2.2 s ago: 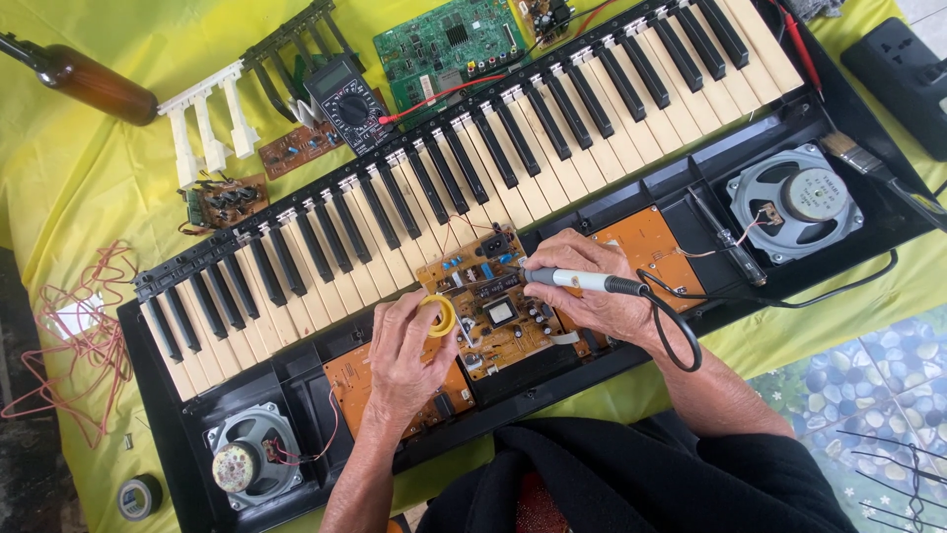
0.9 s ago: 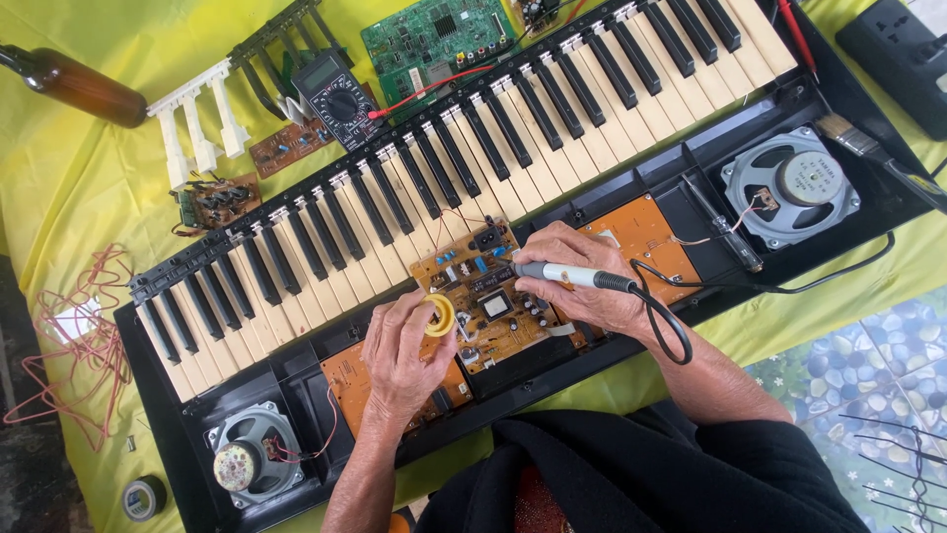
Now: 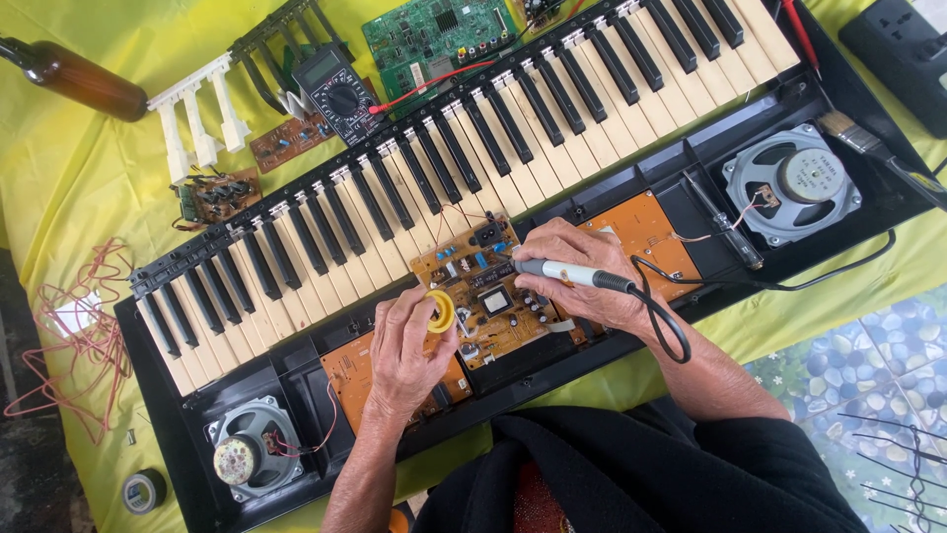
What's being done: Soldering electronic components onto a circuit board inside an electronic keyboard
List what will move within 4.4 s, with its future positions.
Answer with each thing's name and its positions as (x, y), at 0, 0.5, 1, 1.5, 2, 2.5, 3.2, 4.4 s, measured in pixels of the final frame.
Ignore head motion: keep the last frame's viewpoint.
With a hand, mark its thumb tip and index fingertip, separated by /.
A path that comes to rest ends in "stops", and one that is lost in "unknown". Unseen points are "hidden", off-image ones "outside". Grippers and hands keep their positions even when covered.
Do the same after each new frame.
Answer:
yellow solder wire spool: (436, 311) (439, 312) (443, 314) (435, 324) (439, 325) (450, 328) (461, 332) (455, 334)
left hand: (447, 311)/(435, 302) (448, 313)/(440, 302) (450, 315)/(446, 303) (446, 334)/(436, 316) (448, 337)/(441, 316) (456, 337)/(452, 326) (469, 337)/(463, 326) (465, 346)/(455, 328)

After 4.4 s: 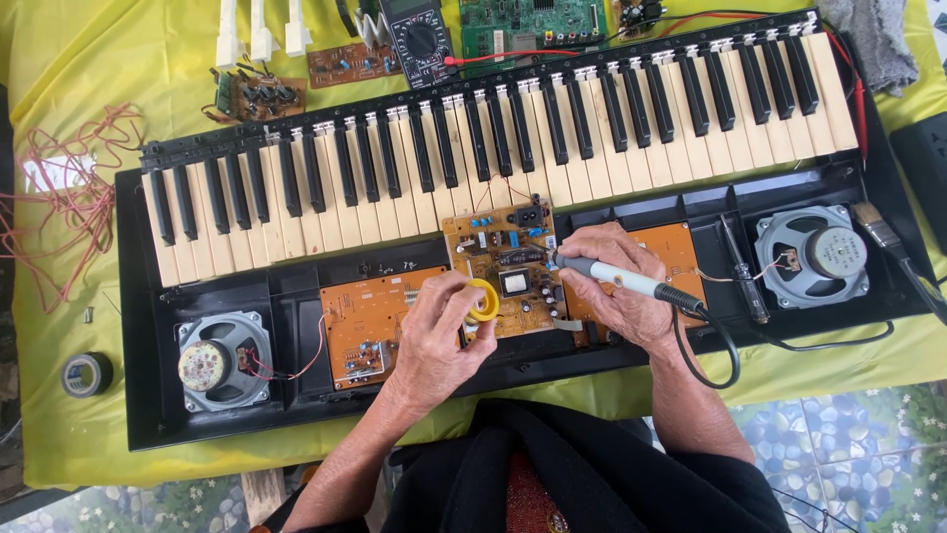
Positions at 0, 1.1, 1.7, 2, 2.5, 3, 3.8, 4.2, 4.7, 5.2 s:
white and grey soldering iron: (621, 278) (616, 275) (614, 272) (615, 270) (617, 268) (619, 268) (619, 268) (626, 270) (619, 275) (576, 295)
yellow solder wire spool: (479, 299) (473, 286) (471, 286) (470, 285) (467, 283) (466, 283) (466, 283) (461, 285) stops
left hand: (484, 314)/(483, 293) (477, 300)/(478, 280) (477, 297)/(476, 280) (476, 296)/(473, 279) (473, 296)/(471, 275) (472, 295)/(470, 275) (472, 295)/(469, 274) (468, 297)/(467, 278) stops
right hand: (560, 265)/(563, 250) (557, 264)/(559, 247) (558, 262)/(558, 245) (560, 261)/(560, 245) (560, 261)/(561, 244) (560, 261)/(561, 244) (561, 260)/(563, 243) (562, 262)/(564, 245) (554, 268)/(555, 249) (534, 276)/(532, 255)

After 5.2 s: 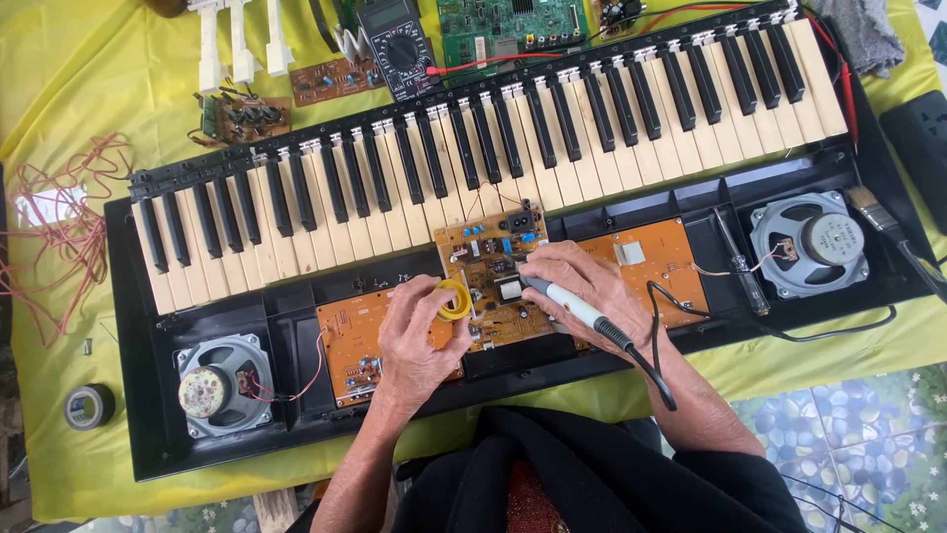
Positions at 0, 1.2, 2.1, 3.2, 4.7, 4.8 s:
white and grey soldering iron: (570, 302) (580, 294) (660, 274) (599, 292) (578, 304) (577, 305)
yellow solder wire spool: (451, 299) (447, 299) (445, 326) (476, 313) (455, 317) (453, 317)
left hand: (459, 312)/(455, 293) (456, 311)/(448, 293) (454, 336)/(447, 320) (481, 325)/(480, 307) (462, 328)/(457, 312) (459, 329)/(456, 313)
right hand: (527, 285)/(523, 265) (528, 284)/(523, 263) (584, 262)/(585, 256) (553, 277)/(552, 275) (525, 294)/(522, 282) (524, 296)/(520, 283)

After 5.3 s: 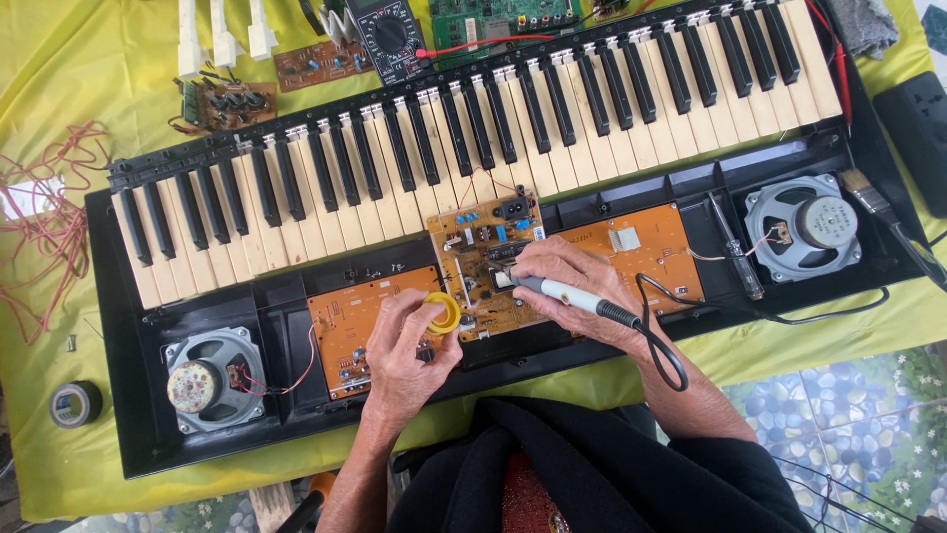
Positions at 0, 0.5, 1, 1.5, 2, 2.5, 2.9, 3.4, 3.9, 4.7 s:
white and grey soldering iron: (568, 295) (568, 295) (571, 296) (566, 297) (566, 297) (563, 297) (562, 297) (563, 295) (570, 294) (587, 269)
yellow solder wire spool: (440, 312) (435, 318) (432, 322) (436, 326) (441, 322) (441, 319) (443, 317) (443, 311) (443, 309) (458, 303)
left hand: (448, 323)/(442, 308) (445, 325)/(438, 313) (441, 331)/(433, 319) (445, 334)/(439, 322) (448, 331)/(445, 318) (446, 330)/(443, 314) (448, 326)/(444, 310) (447, 321)/(444, 308) (446, 321)/(444, 306) (464, 312)/(461, 298)
right hand: (517, 285)/(513, 270) (517, 285)/(512, 269) (519, 288)/(514, 272) (515, 288)/(509, 270) (515, 289)/(509, 271) (512, 289)/(505, 271) (512, 287)/(506, 270) (512, 286)/(506, 265) (518, 283)/(514, 262) (530, 258)/(527, 243)

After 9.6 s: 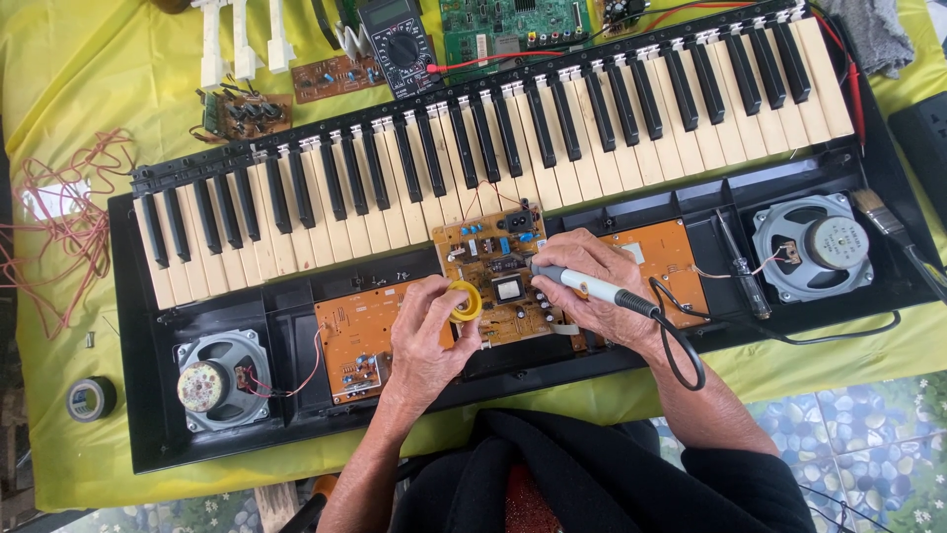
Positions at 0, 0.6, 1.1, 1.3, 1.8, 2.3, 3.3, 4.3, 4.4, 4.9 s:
white and grey soldering iron: (587, 284) (591, 282) (593, 282) (591, 282) (590, 282) (637, 284) (592, 302) (589, 301) (590, 300) (599, 295)
right hand: (536, 270)/(534, 258) (539, 267)/(536, 258) (543, 266)/(539, 255) (540, 268)/(536, 257) (536, 270)/(533, 257) (559, 269)/(561, 263) (548, 283)/(545, 286) (545, 284)/(539, 285) (546, 283)/(540, 284) (552, 278)/(549, 284)

